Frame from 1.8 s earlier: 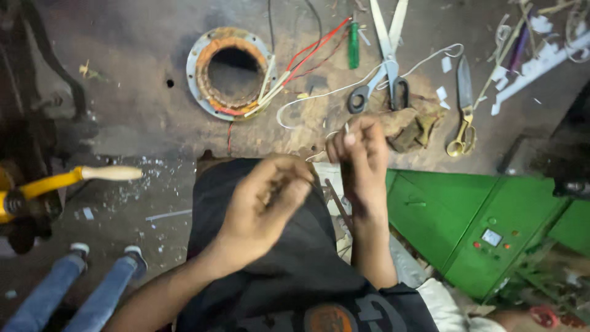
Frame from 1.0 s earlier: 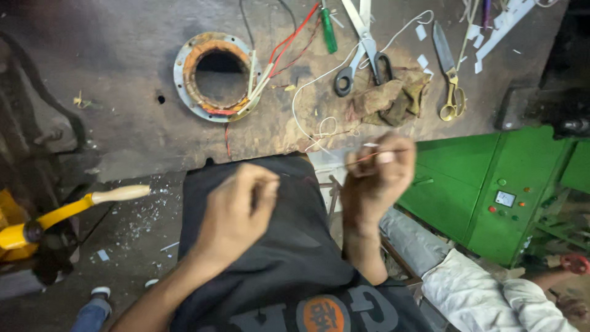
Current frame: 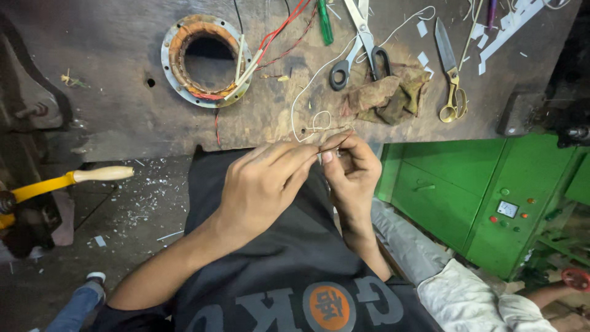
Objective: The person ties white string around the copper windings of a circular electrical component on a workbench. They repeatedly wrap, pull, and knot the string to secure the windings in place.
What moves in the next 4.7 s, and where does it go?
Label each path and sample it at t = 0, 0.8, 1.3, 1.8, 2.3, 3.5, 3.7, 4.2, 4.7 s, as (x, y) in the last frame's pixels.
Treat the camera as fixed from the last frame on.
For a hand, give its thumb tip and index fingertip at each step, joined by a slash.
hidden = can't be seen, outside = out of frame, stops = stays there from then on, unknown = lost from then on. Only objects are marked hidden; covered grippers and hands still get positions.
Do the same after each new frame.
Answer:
long white string: (315, 76) (317, 75) (317, 76) (313, 72) (321, 72) (339, 73) (346, 65) (336, 71) (334, 75)
thin copper wire needle: (332, 147) (332, 143) (346, 129) (335, 131) (340, 123) (328, 121) (317, 126) (291, 128) (283, 110)
left hand: (309, 163)/(312, 148) (324, 149)/(313, 137) (327, 141)/(319, 129) (326, 136)/(319, 125) (320, 136)/(312, 124) (306, 138)/(309, 113) (303, 134)/(301, 119) (283, 129)/(288, 127) (299, 133)/(298, 119)
right hand: (324, 152)/(327, 147) (330, 148)/(333, 143) (339, 140)/(341, 134) (338, 136)/(341, 128) (333, 133)/(335, 125) (328, 129)/(329, 126) (315, 134)/(316, 129) (303, 133)/(305, 124) (308, 137)/(311, 129)

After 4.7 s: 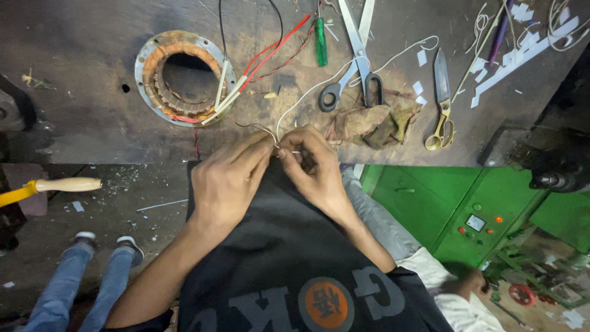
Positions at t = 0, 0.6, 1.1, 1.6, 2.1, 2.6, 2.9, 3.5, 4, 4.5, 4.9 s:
long white string: (312, 89) (302, 90) (290, 76) (219, 168) (298, 282) (271, 259) (280, 256) (286, 233) (319, 259) (303, 213) (309, 176)
thin copper wire needle: (254, 126) hidden hidden hidden (286, 236) (259, 208) (270, 208) (285, 196) (313, 197) (279, 168) (255, 148)
left hand: (269, 153)/(268, 139) (253, 154)/(253, 147) (231, 163)/(225, 147) outside (235, 249)/(231, 235) (243, 207)/(233, 198) (239, 187)/(226, 178) (250, 189)/(246, 180) (212, 182)/(205, 173) (244, 170)/(236, 159) (204, 133)/(187, 116)
right hand: (281, 153)/(285, 145) (285, 155)/(286, 145) (279, 154)/(277, 139) (483, 97)/(471, 80) (297, 226)/(298, 212) (264, 218)/(273, 216) (289, 225)/(297, 224) (266, 188)/(265, 174) (336, 208)/(332, 193) (276, 169)/(276, 159) (279, 139)/(276, 139)

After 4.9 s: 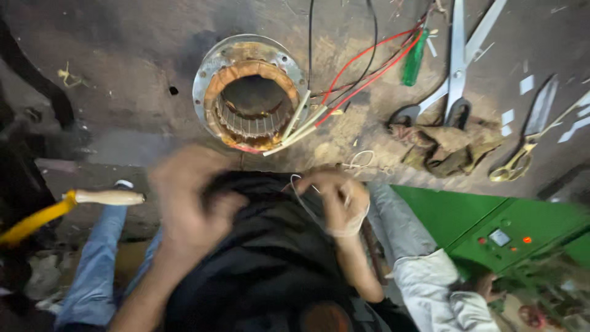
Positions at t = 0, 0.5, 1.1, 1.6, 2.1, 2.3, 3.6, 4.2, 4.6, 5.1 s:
long white string: (341, 231) (335, 185) (280, 159) (276, 158) (285, 98) (266, 95) (275, 172) (267, 133) (261, 111) (262, 109)
thin copper wire needle: (288, 185) hidden hidden hidden hidden (244, 142) hidden hidden hidden hidden
left hand: (239, 184)/(223, 160) (216, 125)/(189, 79) (242, 152)/(183, 80) (228, 150)/(220, 138) (236, 150)/(247, 148) (236, 161)/(245, 161) (261, 155)/(258, 142) (274, 188)/(272, 179) (247, 120)/(247, 84) (247, 115)/(259, 81)
right hand: (316, 181)/(312, 178) (320, 138)/(315, 135) (265, 130)/(258, 108) (257, 125)/(238, 107) (257, 110)/(247, 90) (299, 142)/(301, 125) (284, 255)/(284, 252) (278, 150)/(276, 129) (265, 132)/(264, 121) (266, 125)/(265, 116)

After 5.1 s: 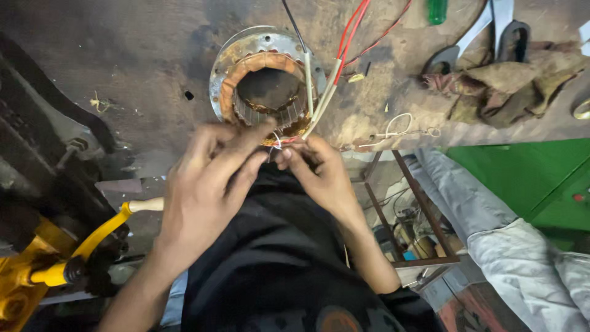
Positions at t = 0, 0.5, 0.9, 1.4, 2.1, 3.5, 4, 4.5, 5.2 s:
long white string: (277, 145) (283, 145) (288, 145) (295, 155) (309, 164) (280, 160) (275, 153) (273, 150) (271, 143)
left hand: (261, 163)/(264, 129) (253, 170)/(276, 131) (263, 164)/(291, 148) (285, 157)/(289, 153) (255, 189)/(249, 184) (268, 172)/(265, 170) (256, 162)/(254, 154) (268, 160)/(265, 157) (256, 149)/(250, 144)
right hand: (286, 153)/(283, 144) (288, 157)/(286, 143) (291, 148)/(292, 135) (296, 152)/(298, 145) (328, 165)/(339, 154) (299, 164)/(301, 165) (292, 170)/(292, 168) (284, 165)/(287, 161) (297, 144)/(302, 147)

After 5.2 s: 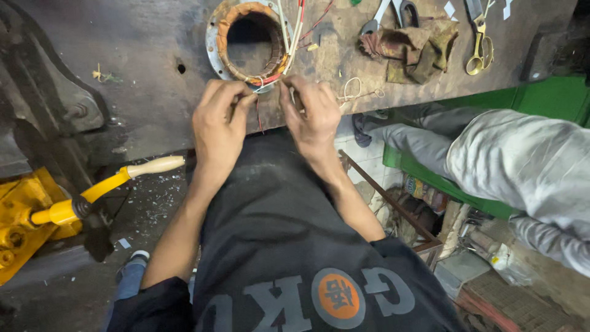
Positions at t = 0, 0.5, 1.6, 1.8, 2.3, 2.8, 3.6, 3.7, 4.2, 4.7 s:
long white string: (262, 85) (259, 92) (338, 136) (337, 172) (367, 165) (432, 202) (259, 97) (258, 94) (253, 85) (308, 121)
thin copper wire needle: hidden hidden hidden hidden hidden hidden (287, 61) (281, 64) (268, 65) hidden
left hand: (250, 97)/(245, 88) (253, 96)/(247, 87) (321, 151)/(310, 142) (382, 176)/(386, 169) (370, 163)/(366, 157) (462, 216)/(450, 160) (285, 131)/(274, 121) (283, 128)/(276, 114) (289, 118)/(289, 100) (340, 192)/(345, 182)
right hand: (283, 86)/(287, 79) (274, 119)/(270, 100) (387, 180)/(388, 173) (426, 181)/(423, 171) (491, 132)/(497, 129) outside (307, 50)/(304, 43) (297, 53)/(295, 39) (286, 64)/(270, 54) (307, 122)/(298, 107)

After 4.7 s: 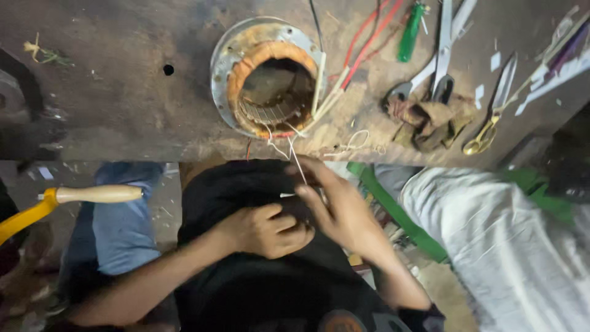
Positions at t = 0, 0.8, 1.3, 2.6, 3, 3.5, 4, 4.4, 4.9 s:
long white string: (297, 161) (307, 148) (306, 185) (362, 209) (397, 194) (345, 172) (271, 187) (281, 191) (304, 139)
thin copper wire needle: hidden hidden hidden hidden hidden (367, 182) (263, 151) hidden hidden
left hand: (300, 240)/(309, 233) (282, 156)/(289, 145) (293, 169)/(296, 153) (310, 192)/(340, 199) (341, 168)/(370, 163) (281, 159)/(287, 150) (274, 151)/(269, 141) (268, 158)/(243, 153) (293, 209)/(287, 214)
right hand: (299, 188)/(294, 160) (317, 175)/(334, 150) (339, 233)/(315, 220) (429, 249)/(428, 240) (501, 306)/(494, 290) (411, 204)/(422, 193) (301, 154)/(272, 147) (300, 167)/(260, 155) (322, 200)/(319, 178)

